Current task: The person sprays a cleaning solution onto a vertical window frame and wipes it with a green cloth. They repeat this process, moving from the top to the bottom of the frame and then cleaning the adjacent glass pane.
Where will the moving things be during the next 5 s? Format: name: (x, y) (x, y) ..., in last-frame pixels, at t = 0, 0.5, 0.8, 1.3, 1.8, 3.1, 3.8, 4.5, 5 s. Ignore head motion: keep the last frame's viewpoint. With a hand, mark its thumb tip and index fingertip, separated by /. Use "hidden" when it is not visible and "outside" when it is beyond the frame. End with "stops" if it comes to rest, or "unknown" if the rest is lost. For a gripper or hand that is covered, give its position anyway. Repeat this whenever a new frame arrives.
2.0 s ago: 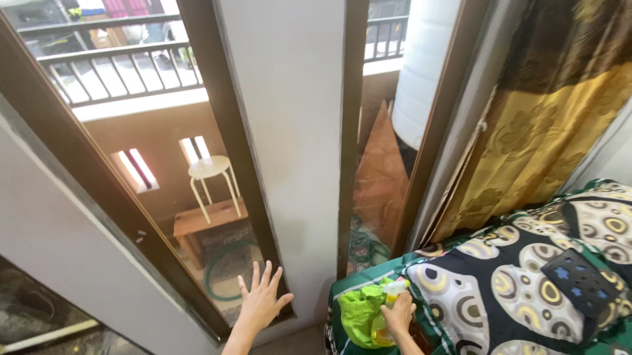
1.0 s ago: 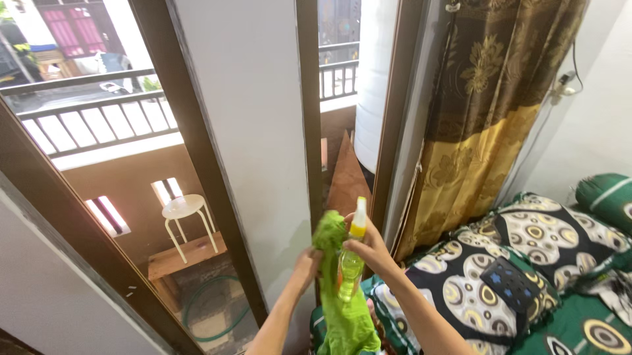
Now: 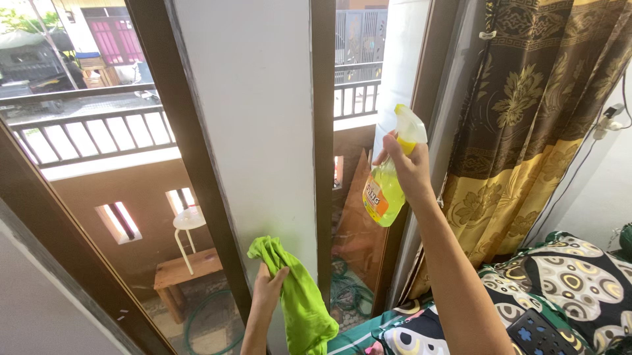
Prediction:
green cloth: (301, 294) (298, 298) (297, 299) (297, 309) (306, 304) (367, 284) (385, 219) (361, 211) (390, 170)
yellow spray bottle: (390, 176) (395, 194) (396, 255) (380, 308) (407, 272) (464, 354) (464, 354) (464, 354) hidden
left hand: (285, 268)/(281, 260) (290, 268)/(284, 258) (287, 272)/(279, 261) (289, 274)/(281, 263) (299, 278)/(290, 265) (361, 244)/(349, 228) (364, 226)/(355, 192) (357, 166)/(369, 176) (363, 156)/(352, 128)
right hand: (388, 140)/(387, 141) (394, 159)/(390, 163) (388, 221)/(386, 223) (362, 280)/(365, 276) (397, 245)/(401, 235) (382, 305)/(369, 285) (409, 179)/(396, 176) (368, 253)/(375, 235) (428, 150)/(419, 150)

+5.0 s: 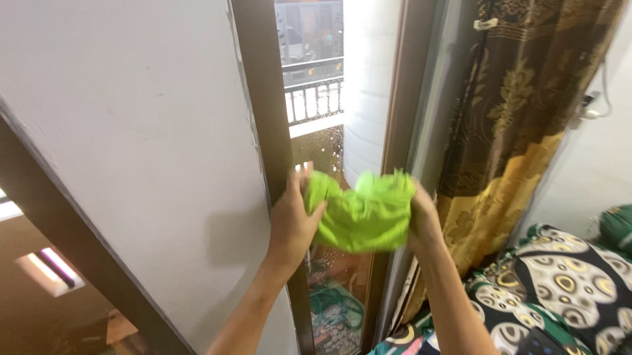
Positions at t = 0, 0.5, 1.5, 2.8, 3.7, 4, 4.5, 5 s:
green cloth: (361, 214) (350, 103) (350, 220) (361, 197) (381, 55) (382, 80) (354, 196) (327, 58)
left hand: (325, 202)/(308, 169) (315, 105)/(319, 67) (346, 218)/(355, 201) (355, 211)/(360, 182) (367, 35)/outside (371, 64)/(380, 25) (341, 198)/(356, 172) (293, 52)/outside
right hand: (404, 183)/(394, 181) (348, 102)/(353, 86) (360, 225)/(363, 218) (388, 218)/(413, 200) (368, 50)/(390, 22) (368, 78)/(387, 54) (337, 204)/(361, 184) (314, 62)/(328, 27)

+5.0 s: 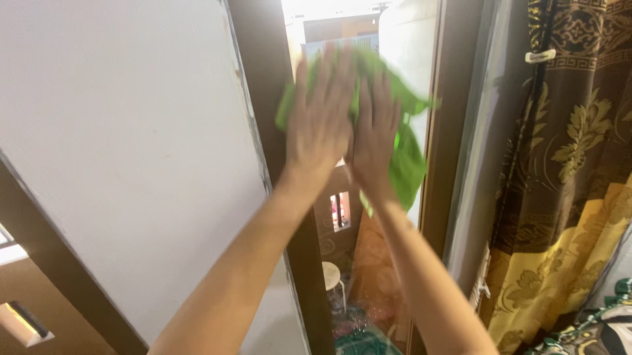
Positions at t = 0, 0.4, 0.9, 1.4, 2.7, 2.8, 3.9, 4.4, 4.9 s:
green cloth: (361, 110) (366, 51) (396, 115) (391, 258) (378, 304) (379, 313) (404, 284) (392, 331) (371, 300)
left hand: (325, 105)/(353, 54) (348, 44)/outside (378, 101)/(388, 56) (376, 261)/(380, 240) (368, 319)/(380, 289) (370, 327)/(384, 298) (396, 290)/(412, 266) (387, 349)/(402, 327) (368, 313)/(373, 300)
right hand: (348, 115)/(364, 79) (351, 42)/outside (384, 113)/(408, 82) (378, 257)/(401, 236) (361, 314)/(382, 293) (360, 319)/(383, 298) (373, 284)/(400, 270) (359, 345)/(381, 334) (324, 314)/(348, 301)

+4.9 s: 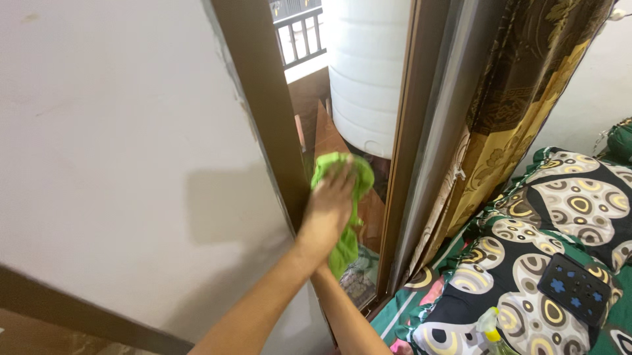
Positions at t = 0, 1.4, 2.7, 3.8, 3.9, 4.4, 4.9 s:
green cloth: (342, 197) outside outside (357, 81) (366, 52) outside (404, 48)
left hand: (343, 209)/(346, 196) outside outside (327, 101)/(338, 49) (335, 69)/(346, 4) outside (388, 60)/(397, 8)
right hand: (294, 222)/(316, 205) (283, 4)/outside outside (342, 101)/(349, 53) (351, 60)/(360, 6) outside (372, 51)/(407, 12)

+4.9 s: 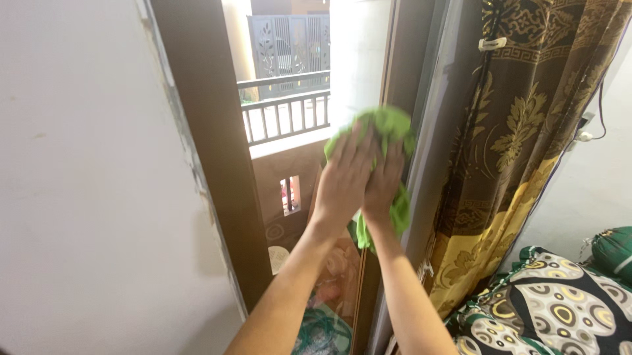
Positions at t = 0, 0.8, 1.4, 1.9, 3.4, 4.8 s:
green cloth: (377, 160) (332, 224) (331, 222) (333, 286) (332, 220) (370, 60)
left hand: (365, 167)/(372, 133) (319, 232)/(329, 205) (314, 243)/(323, 207) (326, 313)/(343, 287) (313, 245)/(318, 210) (364, 73)/(357, 11)
right hand: (355, 157)/(381, 136) (305, 232)/(336, 200) (302, 231)/(331, 205) (316, 305)/(332, 285) (315, 235)/(328, 207) (354, 66)/(370, 20)

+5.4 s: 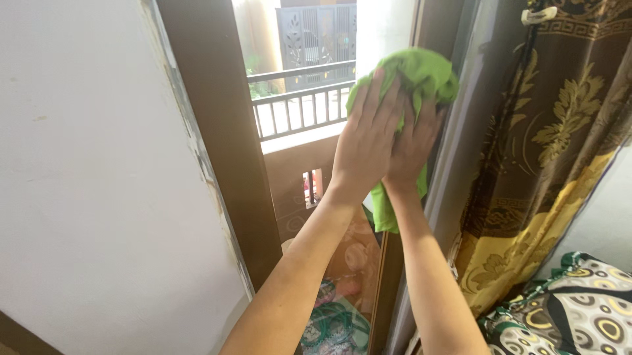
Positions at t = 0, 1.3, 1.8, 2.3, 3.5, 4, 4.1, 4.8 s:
green cloth: (407, 110) (423, 99) (415, 153) (394, 234) (414, 127) (397, 227) (394, 240) (367, 199)
left hand: (391, 129)/(397, 88) (379, 130)/(404, 81) (386, 175)/(407, 137) (373, 252)/(387, 222) (372, 155)/(397, 113) (371, 244)/(388, 211) (370, 255)/(387, 225) (315, 208)/(349, 176)
right hand: (376, 121)/(409, 95) (405, 103)/(424, 64) (398, 153)/(418, 134) (380, 237)/(398, 218) (393, 133)/(414, 104) (385, 225)/(398, 209) (382, 241)/(396, 222) (357, 199)/(370, 164)

